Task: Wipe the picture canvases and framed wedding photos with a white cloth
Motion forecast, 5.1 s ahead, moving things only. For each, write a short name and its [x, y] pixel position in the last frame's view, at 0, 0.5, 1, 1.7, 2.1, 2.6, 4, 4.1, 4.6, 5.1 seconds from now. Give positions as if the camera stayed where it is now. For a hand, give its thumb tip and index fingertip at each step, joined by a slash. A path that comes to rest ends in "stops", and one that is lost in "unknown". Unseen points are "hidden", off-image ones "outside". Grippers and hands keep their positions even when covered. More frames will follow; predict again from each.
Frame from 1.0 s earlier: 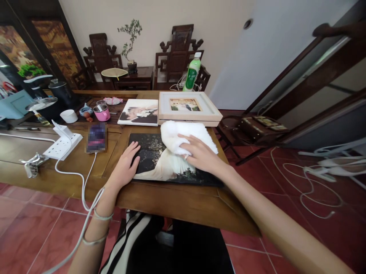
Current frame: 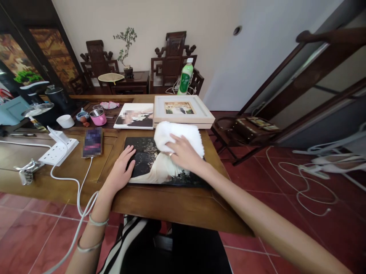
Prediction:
white fluffy cloth: [179, 139] [201, 169] [153, 153] [313, 138] [214, 180] [249, 159] [209, 168] [208, 170] [190, 140] [210, 191]
wedding photo panel with gold stand on its white back: [169, 161] [169, 161] [169, 161] [216, 127] [185, 156] [175, 164] [178, 164] [175, 163] stops
left hand: [135, 160]/[138, 150] [134, 159]/[138, 149] [111, 146]/[113, 135] [134, 160]/[126, 146] [141, 158]/[139, 156] [129, 154]/[129, 154] [135, 160]/[131, 150] [135, 161]/[131, 151] [137, 161]/[137, 150] [137, 160]/[138, 149]
right hand: [172, 154]/[164, 150] [207, 194]/[195, 196] [147, 175]/[138, 168] [227, 143]/[233, 145] [221, 153]/[226, 145] [240, 184]/[246, 195] [212, 190]/[198, 193] [212, 192]/[197, 194] [190, 156]/[176, 154] [219, 224]/[200, 224]

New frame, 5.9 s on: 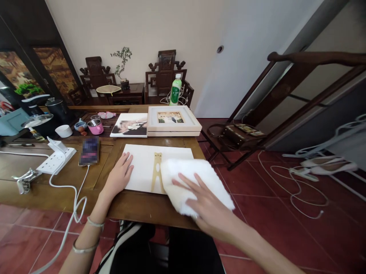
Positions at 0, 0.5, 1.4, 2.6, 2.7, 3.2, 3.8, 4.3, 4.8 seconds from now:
white fluffy cloth: [194, 185] [186, 151] [188, 171] [180, 144] [182, 145] [195, 187] [183, 155] [186, 168] [169, 160]
right hand: [201, 212]/[189, 215] [182, 165]/[174, 162] [197, 190]/[186, 193] [176, 154]/[168, 152] [177, 156]/[169, 155] [207, 215]/[196, 220] [182, 171]/[174, 171] [191, 186]/[183, 189] [163, 175]/[153, 170]

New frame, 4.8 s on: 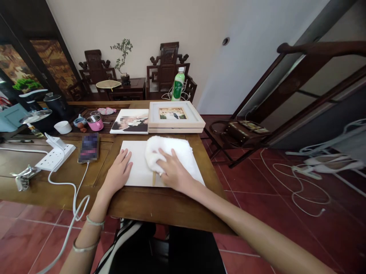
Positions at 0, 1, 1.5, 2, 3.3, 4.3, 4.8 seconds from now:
white fluffy cloth: [170, 158] [161, 162] [160, 152] [158, 181] [160, 159] [155, 148] [138, 142]
right hand: [164, 173]/[153, 167] [156, 183]/[144, 179] [157, 167]/[147, 161] [152, 208]/[140, 203] [163, 177]/[153, 174] [152, 159]/[146, 158] [126, 144]/[128, 145]

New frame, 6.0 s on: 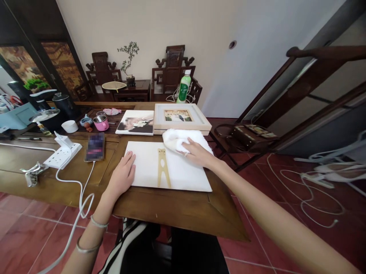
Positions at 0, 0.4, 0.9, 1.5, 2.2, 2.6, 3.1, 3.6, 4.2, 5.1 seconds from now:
white fluffy cloth: [186, 143] [194, 167] [191, 153] [197, 173] [187, 143] [198, 176] [188, 149] [197, 178] [187, 146] [190, 155]
right hand: [181, 151]/[179, 154] [198, 189]/[190, 192] [191, 165]/[186, 167] [205, 195]/[197, 200] [181, 150]/[182, 153] [204, 198]/[199, 203] [184, 156]/[186, 161] [200, 201]/[194, 205] [181, 152]/[182, 156] [190, 168]/[187, 170]

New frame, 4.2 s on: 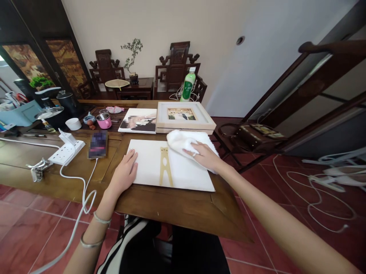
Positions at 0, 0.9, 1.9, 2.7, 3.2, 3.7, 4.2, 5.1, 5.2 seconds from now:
white fluffy cloth: [190, 145] [194, 154] [194, 162] [207, 193] [190, 144] [203, 184] [182, 154] [178, 148] [176, 154]
right hand: [184, 151]/[185, 155] [193, 167]/[190, 169] [195, 177]/[193, 179] [215, 216]/[207, 221] [180, 154]/[184, 157] [226, 215]/[198, 204] [182, 170]/[163, 162] [175, 160]/[160, 152] [175, 171]/[157, 162]

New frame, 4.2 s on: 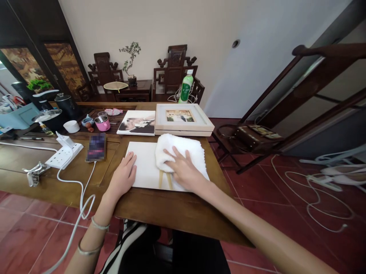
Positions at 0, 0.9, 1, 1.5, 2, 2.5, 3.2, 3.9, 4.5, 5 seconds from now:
white fluffy cloth: [181, 156] [176, 150] [175, 156] [189, 157] [189, 181] [186, 153] [189, 162] [186, 171] [184, 154] [183, 155]
right hand: [181, 173]/[162, 165] [174, 162]/[159, 154] [174, 173]/[156, 165] [196, 175]/[174, 169] [202, 206]/[167, 198] [184, 167]/[166, 158] [192, 181]/[171, 172] [189, 192]/[166, 185] [176, 168]/[163, 160] [185, 174]/[166, 165]

